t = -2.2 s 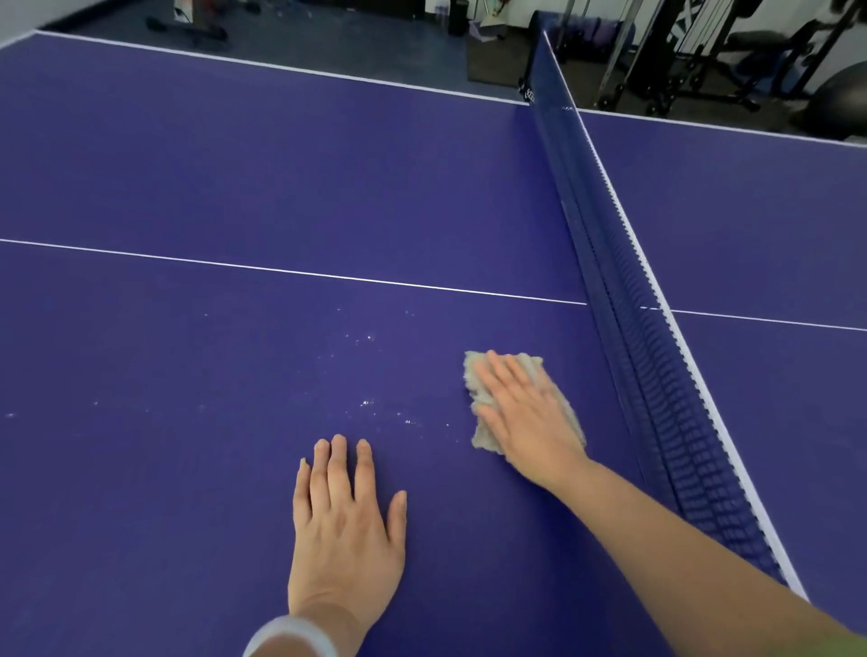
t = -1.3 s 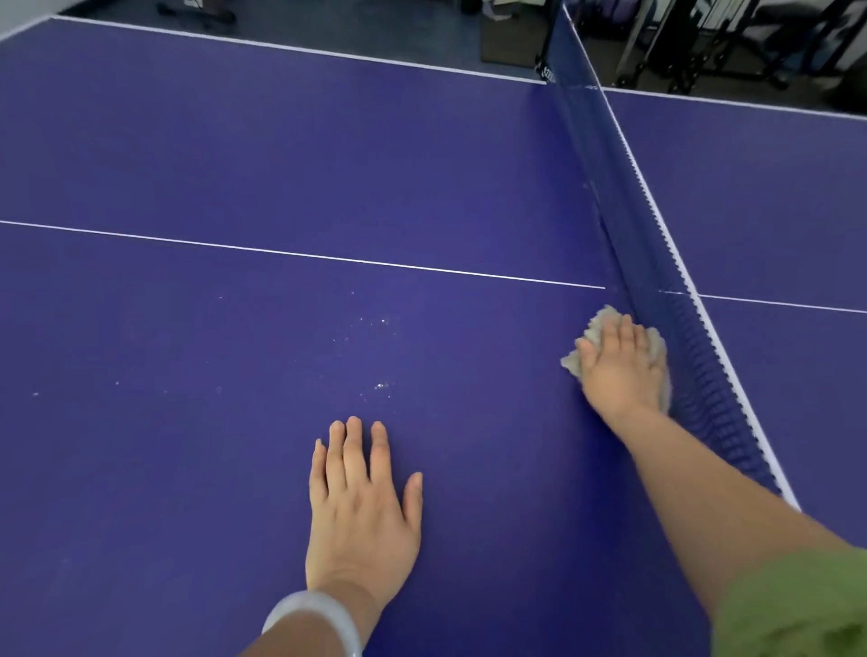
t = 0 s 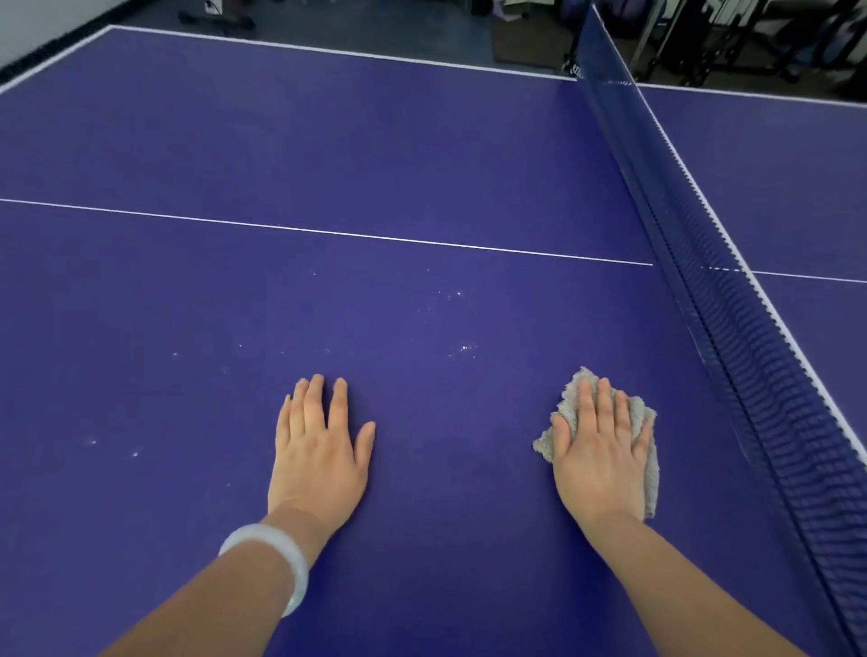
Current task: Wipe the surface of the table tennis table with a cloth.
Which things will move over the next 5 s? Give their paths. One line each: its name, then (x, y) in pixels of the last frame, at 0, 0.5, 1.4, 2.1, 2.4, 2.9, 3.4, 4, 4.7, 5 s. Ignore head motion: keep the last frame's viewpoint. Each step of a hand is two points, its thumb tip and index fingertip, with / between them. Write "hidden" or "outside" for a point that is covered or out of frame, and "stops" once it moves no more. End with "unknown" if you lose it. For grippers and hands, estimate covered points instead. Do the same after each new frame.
gray cleaning cloth: (600, 436) (531, 384) (416, 317) (378, 304) (603, 342) (577, 445) (493, 586) (495, 591) outside (246, 611)
left hand: (366, 423)/(333, 385) (363, 422)/(332, 396) (365, 423)/(337, 395) (362, 420)/(333, 388) (363, 423)/(333, 396) (365, 425)/(334, 385) (367, 423)/(337, 379) outside/(125, 572) outside/(115, 575) outside/(132, 567)
right hand: (567, 417)/(596, 380) (496, 372)/(523, 334) (379, 321)/(387, 284) (338, 310)/(343, 275) (566, 325)/(589, 304) (535, 431)/(557, 386) (455, 557)/(500, 505) (454, 558)/(496, 506) outside/(441, 608) (201, 612)/(231, 530)

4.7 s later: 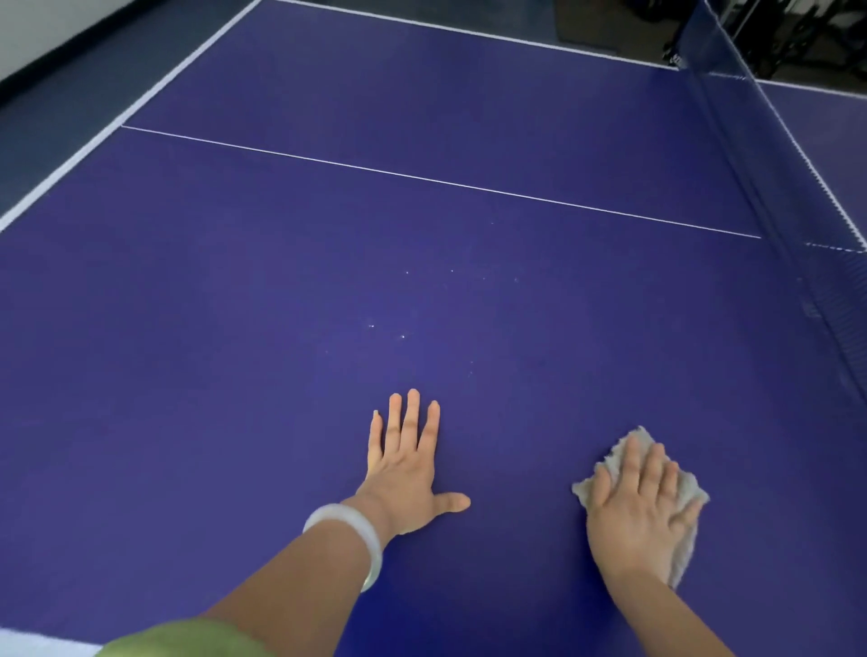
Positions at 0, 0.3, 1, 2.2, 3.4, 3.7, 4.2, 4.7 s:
gray cleaning cloth: (643, 501) (521, 429) (508, 418) (523, 277) (345, 252) (519, 251) (488, 272) (430, 322)
left hand: (469, 494)/(431, 401) (468, 495)/(433, 401) (316, 358)/(277, 329) (305, 345)/(265, 332) (304, 335)/(264, 337) (308, 336)/(266, 335) (309, 345)/(267, 331) (307, 345)/(266, 328)
right hand: (610, 472)/(645, 442) (488, 429)/(500, 382) (472, 410)/(497, 372) (508, 259)/(515, 245) (317, 253)/(312, 229) (493, 237)/(510, 221) (461, 268)/(468, 240) (401, 320)/(409, 285)

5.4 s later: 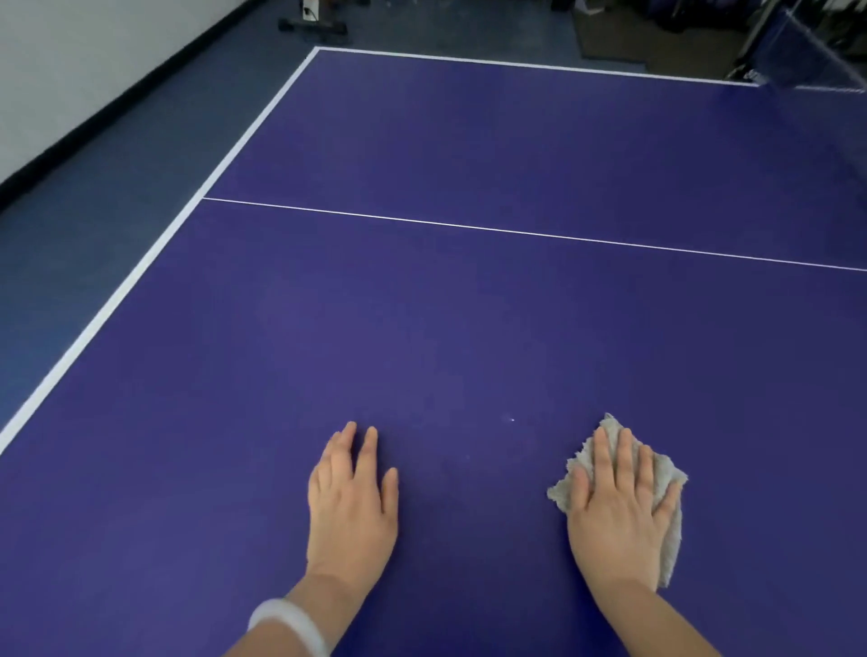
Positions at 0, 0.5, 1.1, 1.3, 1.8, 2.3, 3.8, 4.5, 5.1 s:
gray cleaning cloth: (622, 494) (529, 402) (528, 450) (441, 515) (454, 518) (605, 638) outside outside outside
left hand: (389, 476)/(369, 438) (319, 487)/(298, 448) (317, 485)/(297, 442) (312, 482)/(294, 441) (316, 484)/(295, 441) (318, 487)/(295, 443) (210, 634)/(219, 559) (206, 642)/(215, 559) (207, 642)/(214, 562)
right hand: (588, 470)/(614, 431) (506, 386)/(519, 350) (497, 430)/(524, 393) (399, 528)/(397, 470) (413, 525)/(415, 467) (567, 603)/(602, 559) (482, 636)/(540, 606) outside outside

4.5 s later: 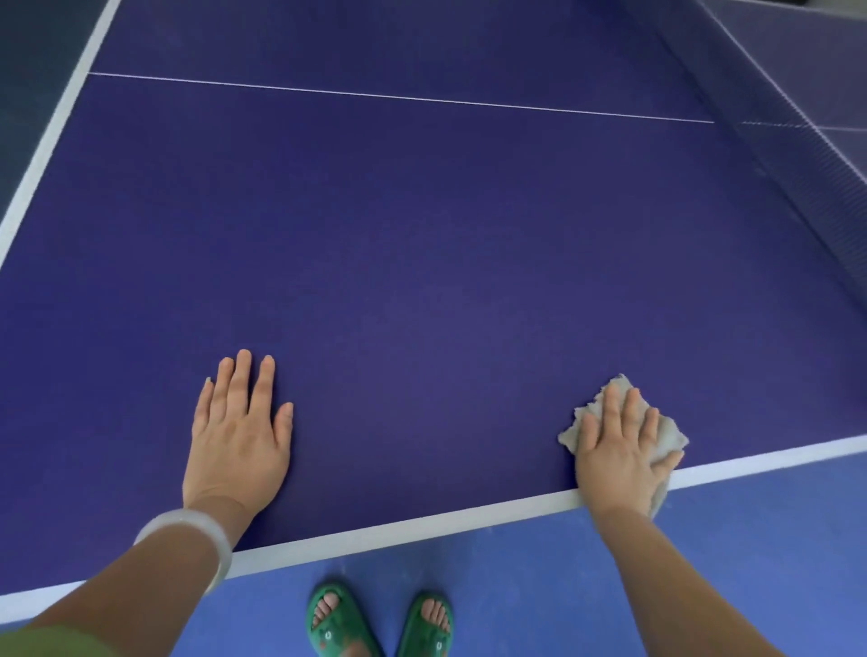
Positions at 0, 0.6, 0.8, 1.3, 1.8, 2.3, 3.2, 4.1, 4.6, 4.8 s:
gray cleaning cloth: (626, 439) (600, 443) (436, 462) (391, 450) (276, 443) (275, 305) (196, 386) (447, 482) (622, 474) (568, 481)
left hand: (284, 403)/(262, 363) (284, 404)/(262, 363) (282, 404)/(263, 365) (254, 420)/(248, 371) (53, 416)/(28, 387) (46, 410)/(31, 395) (49, 419)/(30, 394) (215, 431)/(197, 386) (494, 419)/(483, 366) (514, 408)/(495, 360)
right hand: (596, 419)/(616, 390) (575, 423)/(597, 392) (399, 457)/(421, 411) (355, 442)/(379, 406) (227, 461)/(242, 412) (244, 298)/(267, 256) (155, 408)/(167, 356) (421, 459)/(456, 426) (601, 460)/(636, 441) (534, 468)/(554, 435)

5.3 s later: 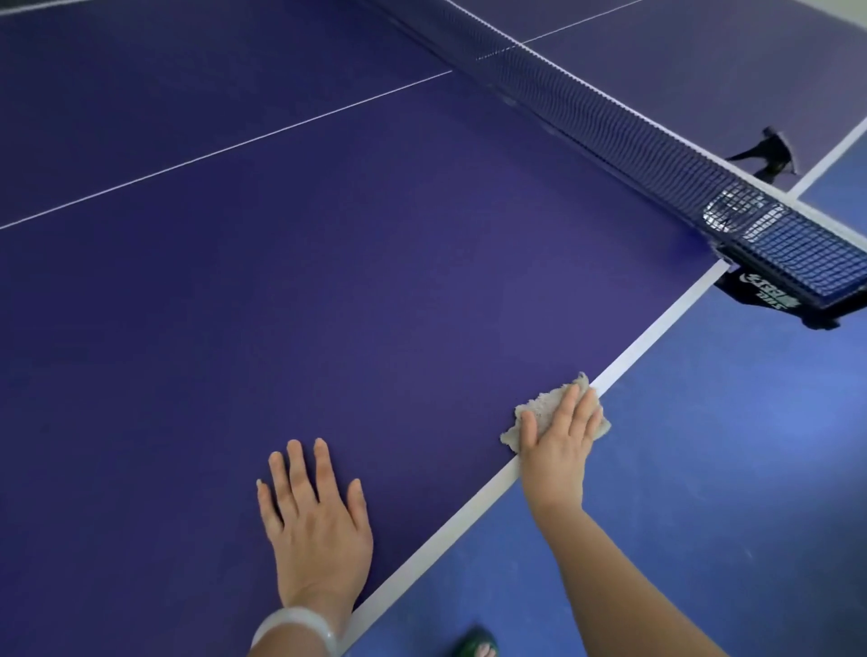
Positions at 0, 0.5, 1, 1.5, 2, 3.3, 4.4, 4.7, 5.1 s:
gray cleaning cloth: (554, 416) (555, 449) (592, 563) outside outside outside (839, 172) (816, 173) (842, 160)
clear spray bottle with black trigger: (741, 195) (741, 195) (741, 195) (741, 195) (741, 195) (741, 195) (741, 195) (742, 189) (782, 187)
left hand: (350, 488)/(314, 453) (353, 490)/(315, 456) (376, 485)/(359, 447) (719, 562)/(698, 558) outside outside (790, 176)/(749, 181) (768, 162)/(752, 151) (802, 156)/(805, 156)
right hand: (527, 411)/(577, 385) (577, 416)/(562, 450) (591, 526)/(604, 571) (841, 630)/outside outside outside (832, 163)/(823, 160) (807, 162)/(799, 160) (836, 148)/(832, 149)

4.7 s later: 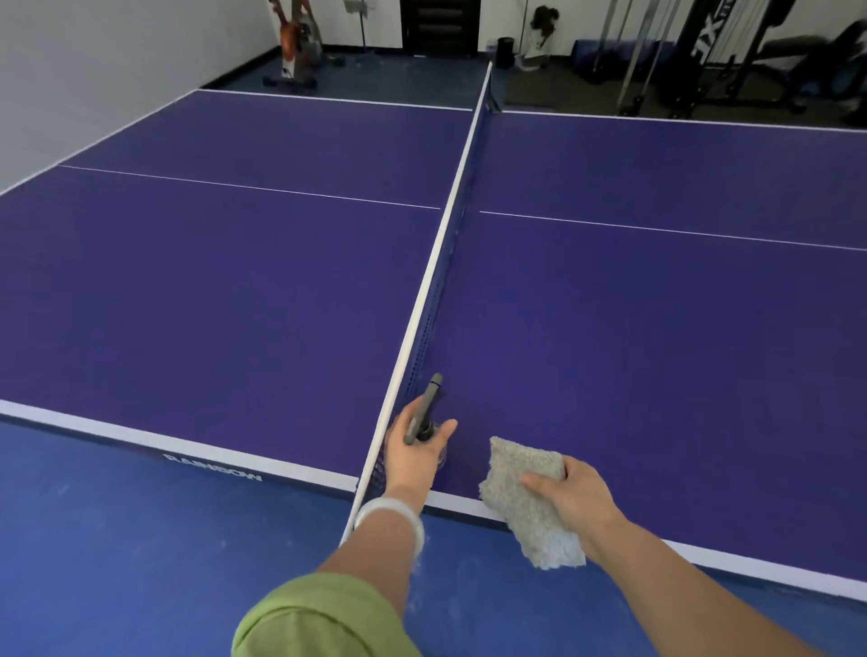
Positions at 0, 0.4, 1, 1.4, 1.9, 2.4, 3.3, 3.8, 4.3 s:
gray cleaning cloth: (530, 500) (582, 521) outside hidden hidden hidden hidden hidden hidden
clear spray bottle with black trigger: (427, 432) (481, 476) outside outside hidden hidden hidden hidden hidden
left hand: (454, 424)/(438, 397) (509, 458)/(507, 459) outside outside unknown
right hand: (522, 474)/(531, 469) (579, 496)/(594, 500) outside unknown

